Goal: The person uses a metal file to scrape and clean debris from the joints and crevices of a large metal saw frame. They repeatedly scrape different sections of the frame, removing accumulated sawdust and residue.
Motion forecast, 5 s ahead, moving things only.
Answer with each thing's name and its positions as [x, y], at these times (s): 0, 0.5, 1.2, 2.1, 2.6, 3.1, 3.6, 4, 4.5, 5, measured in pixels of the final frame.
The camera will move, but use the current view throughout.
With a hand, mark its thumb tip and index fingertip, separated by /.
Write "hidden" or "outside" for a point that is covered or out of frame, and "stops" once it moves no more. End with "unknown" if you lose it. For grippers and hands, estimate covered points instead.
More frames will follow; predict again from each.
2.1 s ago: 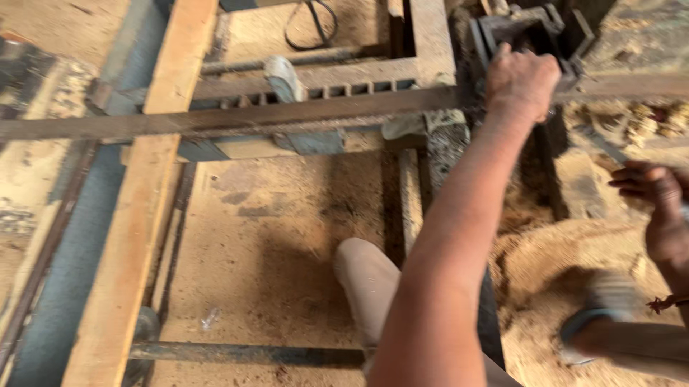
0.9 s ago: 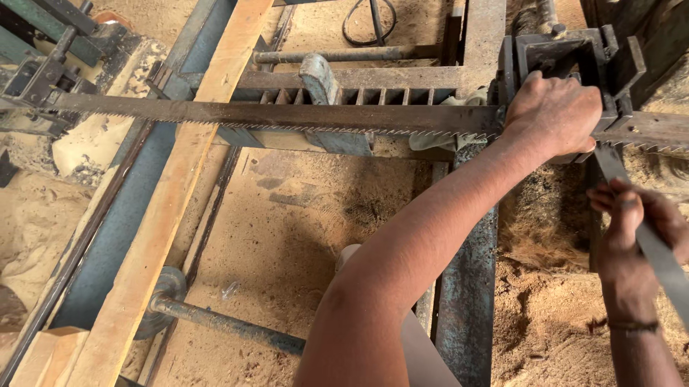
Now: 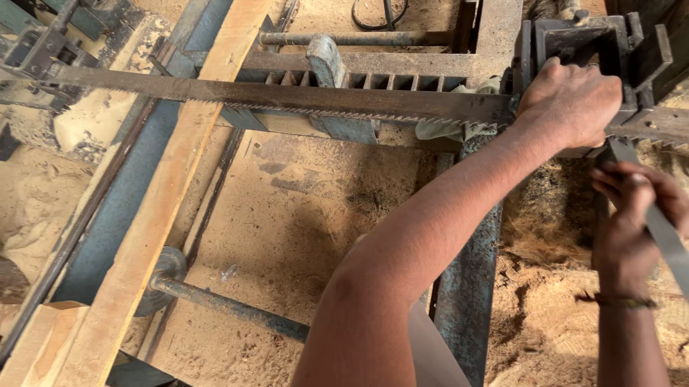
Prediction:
flat steel ruler-like file: [659, 226] [671, 226] [676, 243] outside outside outside outside outside outside outside
left hand: [585, 126]/[575, 107] [582, 126]/[577, 114] [585, 149]/[569, 108] [593, 154]/[557, 117] [594, 145]/[564, 103] [593, 131]/[571, 82] [582, 148]/[550, 109] [584, 147]/[552, 108] [581, 148]/[563, 99] [579, 147]/[553, 101]
right hand: [642, 185]/[623, 177] [658, 184]/[635, 183] [649, 195]/[647, 182] [679, 183]/[662, 184] [686, 166]/[667, 161] [665, 126]/[655, 122] outside outside outside [667, 145]/[661, 137]

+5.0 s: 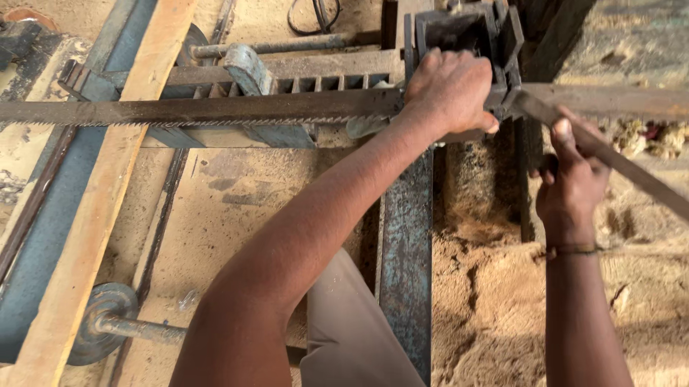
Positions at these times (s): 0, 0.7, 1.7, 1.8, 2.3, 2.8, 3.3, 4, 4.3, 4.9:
flat steel ruler-like file: [616, 161] [586, 201] [455, 178] [453, 174] [458, 171] [459, 169] [452, 160] [451, 178] [453, 184] [498, 209]
left hand: [491, 131]/[463, 90] [478, 132]/[460, 92] [448, 234]/[437, 191] [438, 227]/[430, 178] [455, 228]/[442, 190] [445, 208]/[449, 187] [445, 184]/[448, 145] [432, 234]/[434, 190] [433, 234]/[440, 200] [478, 212]/[466, 226]
right hand: [560, 121]/[556, 115] [522, 136]/[523, 127] [464, 163]/[471, 146] [488, 164]/[467, 155] [469, 143]/[468, 119] [472, 124]/[473, 128] [470, 157]/[455, 159] [456, 174]/[458, 164] [455, 174]/[460, 168] [489, 160]/[491, 127]

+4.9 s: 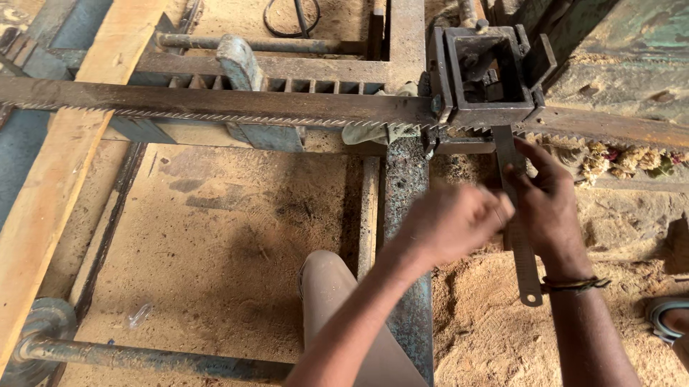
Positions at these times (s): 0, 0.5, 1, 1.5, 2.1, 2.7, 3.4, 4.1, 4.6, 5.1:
flat steel ruler-like file: [516, 213] [497, 229] [476, 227] [441, 188] [442, 179] [445, 181] [448, 166] [450, 161] [444, 162] [443, 159]
left hand: [500, 214]/[484, 228] [458, 59]/[439, 20] [459, 48]/[443, 19] [463, 36]/[448, 13] [463, 32]/[447, 9] [465, 33]/[446, 9] [460, 39]/[442, 19] [463, 34]/[446, 12] stops
right hand: [511, 166]/[512, 136] [489, 183]/[486, 153] [478, 205]/[469, 211] [442, 161]/[439, 162] [448, 152]/[440, 167] [451, 157]/[443, 170] [451, 157]/[448, 151] [454, 156]/[449, 157] [453, 160]/[446, 160] [443, 156]/[437, 148]

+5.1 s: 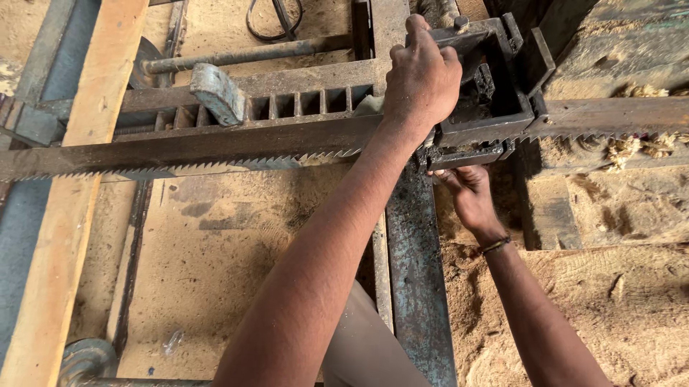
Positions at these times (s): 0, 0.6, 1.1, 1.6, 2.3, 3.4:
flat steel ruler-like file: [441, 178] [442, 187] [446, 181] [450, 175] [453, 189] [482, 282]
right hand: [441, 174]/[433, 168] [445, 177]/[442, 174] [461, 169]/[464, 165] [461, 168]/[462, 165] [468, 177]/[460, 170] [470, 168]/[456, 173]

